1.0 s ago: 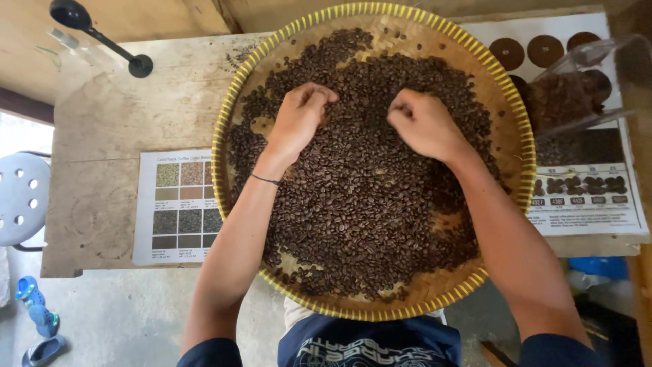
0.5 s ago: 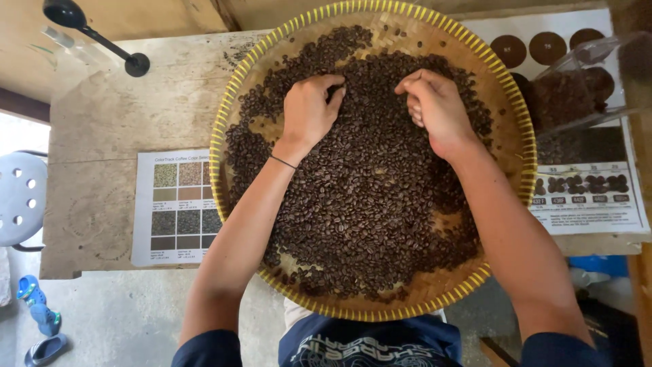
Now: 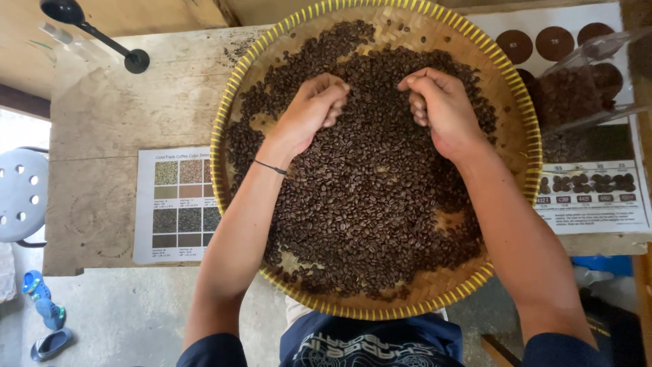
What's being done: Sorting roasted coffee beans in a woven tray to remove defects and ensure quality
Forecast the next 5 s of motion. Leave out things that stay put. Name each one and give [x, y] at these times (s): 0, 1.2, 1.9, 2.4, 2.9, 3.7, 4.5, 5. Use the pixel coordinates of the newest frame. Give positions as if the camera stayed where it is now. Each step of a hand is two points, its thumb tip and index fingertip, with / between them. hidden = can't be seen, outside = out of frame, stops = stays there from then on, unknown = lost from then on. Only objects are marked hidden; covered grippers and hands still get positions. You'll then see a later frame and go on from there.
small handful of roasted coffee beans: [361, 121] hidden [390, 138] hidden hidden hidden hidden hidden
left hand: [344, 90]/[347, 92] [347, 103]/[358, 111] [414, 144]/[419, 108] [404, 172]/[404, 116] [407, 199]/[406, 154] [380, 198]/[381, 156] [339, 154]/[351, 143] [318, 169]/[332, 160]
right hand: [411, 83]/[400, 87] [392, 97]/[378, 90] [387, 122]/[361, 132] [388, 167]/[403, 201] outside/[633, 56] [488, 158]/[479, 122] [387, 169]/[372, 163] [420, 165]/[406, 156]

